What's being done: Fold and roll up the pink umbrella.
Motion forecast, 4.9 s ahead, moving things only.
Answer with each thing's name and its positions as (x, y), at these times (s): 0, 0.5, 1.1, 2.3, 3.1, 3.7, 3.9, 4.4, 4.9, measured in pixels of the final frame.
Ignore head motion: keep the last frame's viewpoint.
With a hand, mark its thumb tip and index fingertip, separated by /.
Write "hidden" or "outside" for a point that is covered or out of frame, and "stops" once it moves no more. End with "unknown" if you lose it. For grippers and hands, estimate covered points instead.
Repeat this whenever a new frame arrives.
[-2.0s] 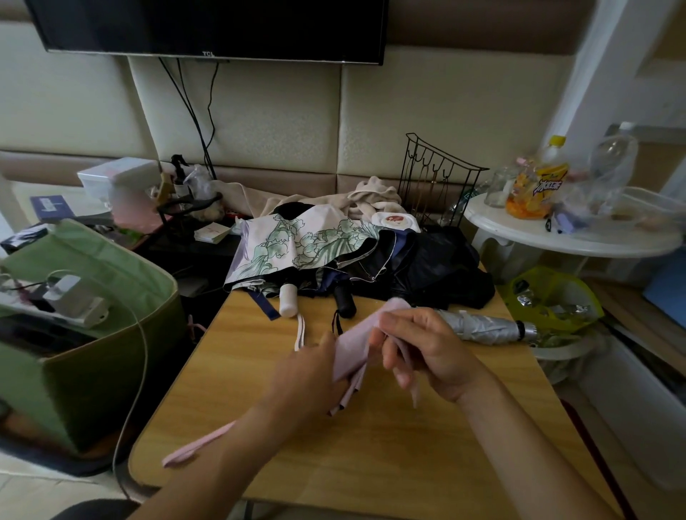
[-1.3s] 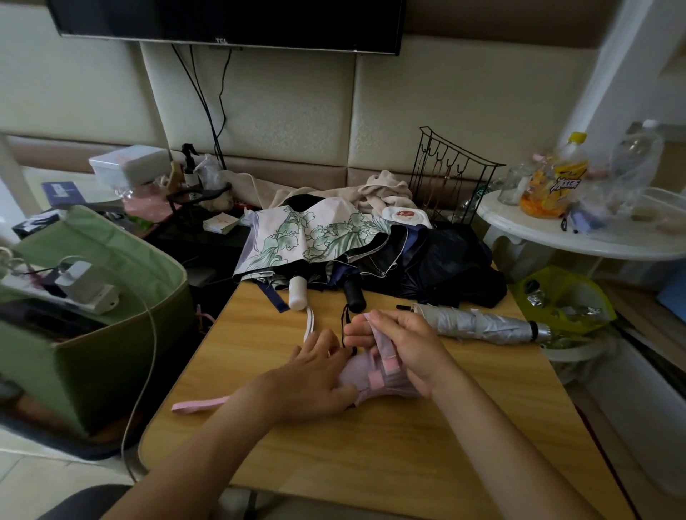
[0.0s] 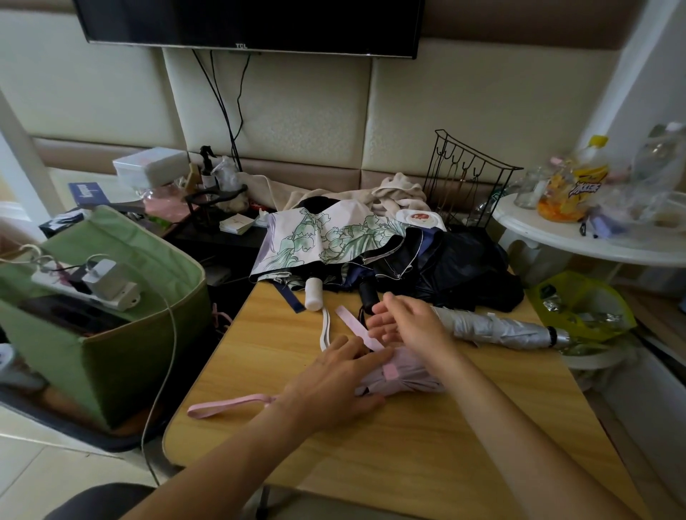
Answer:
pink folding umbrella: (370, 380) (370, 378) (352, 343) (335, 348) (341, 350) (351, 345) (352, 348) (349, 359) (348, 364)
left hand: (382, 394)/(391, 342) (386, 390)/(383, 351) (374, 333)/(363, 345) (354, 337)/(334, 350) (363, 344)/(339, 354) (366, 354)/(350, 348) (370, 354)/(358, 343) (383, 366)/(365, 340) (365, 325)/(362, 346)
right hand: (386, 296)/(374, 313) (390, 394)/(379, 354) (390, 322)/(439, 271) (390, 350)/(377, 322) (382, 342)/(371, 339) (371, 340)/(368, 337) (367, 339)/(375, 320) (370, 353)/(371, 340) (408, 311)/(402, 287)

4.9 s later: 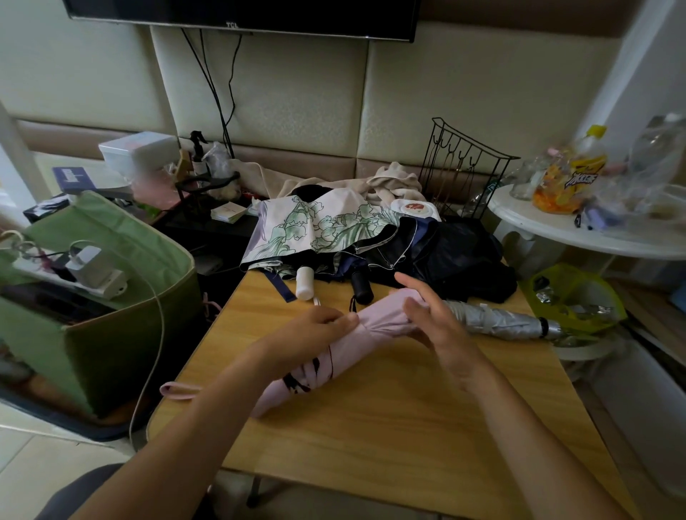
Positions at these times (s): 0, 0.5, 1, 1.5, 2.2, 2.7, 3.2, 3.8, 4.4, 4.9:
pink folding umbrella: (338, 354) (342, 387) (347, 389) (351, 381) (346, 382) (330, 374) (326, 378) (312, 384) (320, 393) (320, 387)
left hand: (356, 315)/(353, 336) (381, 340)/(380, 351) (392, 344)/(385, 376) (387, 331)/(386, 369) (384, 344)/(382, 351) (369, 332)/(364, 345) (365, 335)/(358, 351) (363, 358)/(346, 354) (364, 369)/(358, 358) (361, 355)/(353, 352)
right hand: (399, 301)/(394, 276) (414, 282)/(397, 316) (391, 301)/(402, 319) (440, 279)/(398, 294) (436, 283)/(425, 298) (401, 309)/(407, 309) (393, 318)/(398, 316) (434, 292)/(439, 288) (394, 318)/(397, 332) (378, 313)/(381, 321)

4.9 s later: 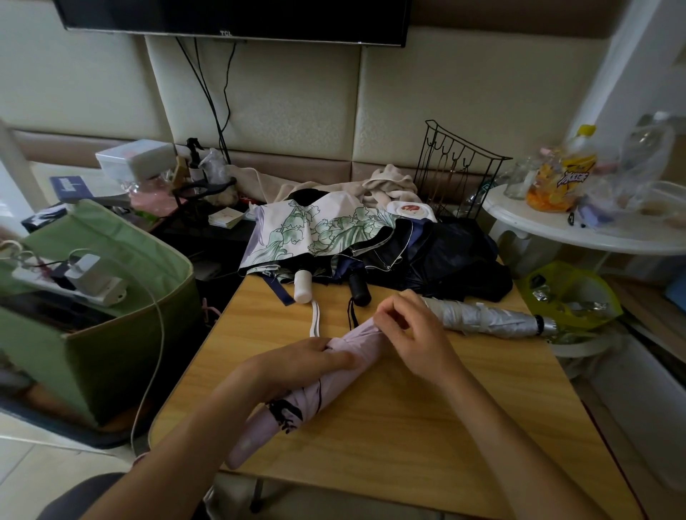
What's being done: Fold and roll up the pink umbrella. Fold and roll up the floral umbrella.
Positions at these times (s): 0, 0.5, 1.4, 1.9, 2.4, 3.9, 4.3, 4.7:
pink folding umbrella: (319, 388) (322, 392) (336, 397) (349, 386) (383, 377) (492, 342) (488, 337) (501, 338)
left hand: (359, 356)/(352, 353) (365, 358)/(356, 358) (374, 363)/(367, 374) (383, 374)/(371, 367) (382, 343)/(388, 369) (433, 345)/(442, 332) (424, 349)/(439, 329) (315, 282)/(299, 271)
right hand: (375, 315)/(379, 322) (373, 318)/(385, 333) (384, 300)/(392, 335) (417, 290)/(423, 335) (454, 294)/(445, 313) (462, 353)/(473, 300) (474, 312)/(470, 289) (440, 303)/(437, 299)

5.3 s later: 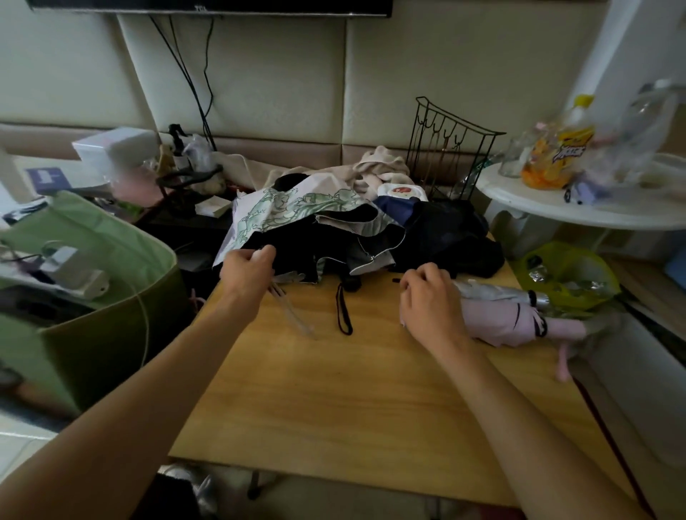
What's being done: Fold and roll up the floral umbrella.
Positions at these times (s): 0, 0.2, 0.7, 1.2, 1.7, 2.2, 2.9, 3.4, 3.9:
white and green floral umbrella: (305, 225) (312, 229) (333, 323) (308, 311) (308, 313) (306, 317) stops
left hand: (269, 254)/(262, 267) (238, 258)/(235, 263) (243, 325)/(247, 303) (229, 288)/(222, 260) (241, 253)/(257, 295) (250, 280)/(251, 348) (259, 290)/(237, 291) (257, 287)/(256, 266) (249, 275)/(251, 273)
right hand: (411, 291)/(409, 287) (410, 293)/(411, 285) (398, 275)/(386, 275) (389, 321)/(360, 275) (365, 290)/(354, 299) (351, 318)/(351, 289) (351, 331)/(352, 317) (348, 305)/(352, 300) (343, 307)/(346, 304)

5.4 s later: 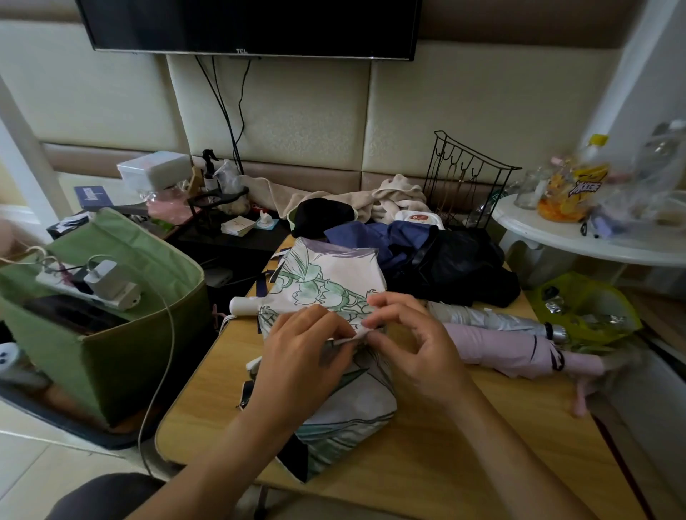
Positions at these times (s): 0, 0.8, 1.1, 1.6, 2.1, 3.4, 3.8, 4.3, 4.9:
left hand: (351, 337)/(345, 338) (354, 346)/(350, 354) (359, 352)/(353, 359) (366, 398)/(361, 396) (363, 398)/(356, 392) (368, 381)/(371, 338) (367, 376)/(377, 361) (374, 376)/(369, 369) (384, 388)/(378, 387)
right hand: (367, 333)/(364, 321) (387, 315)/(384, 332) (388, 320)/(389, 336) (387, 356)/(385, 378) (387, 365)/(391, 388) (376, 370)/(387, 369) (384, 369)/(380, 348) (386, 357)/(383, 354) (371, 322)/(367, 324)

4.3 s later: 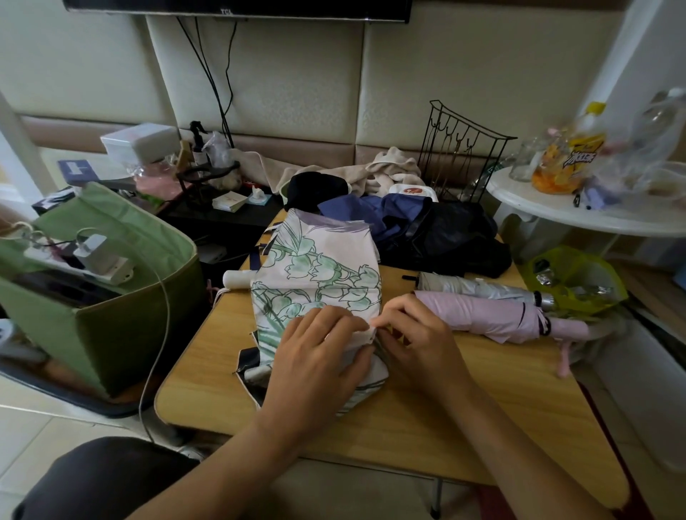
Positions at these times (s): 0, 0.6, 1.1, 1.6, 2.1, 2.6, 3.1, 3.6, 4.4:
left hand: (366, 340)/(361, 334) (376, 351)/(370, 350) (319, 296)/(329, 288) (323, 292)/(329, 293) (261, 244)/(292, 262) (307, 286)/(277, 315) (294, 272)/(306, 280) (288, 268)/(297, 283) (331, 297)/(320, 287)
right hand: (378, 324)/(376, 321) (364, 290)/(360, 292) (371, 271)/(384, 273) (383, 311)/(365, 294) (367, 287)/(362, 296) (370, 280)/(365, 292) (351, 301)/(365, 248) (359, 299)/(363, 261) (360, 285)/(353, 282)

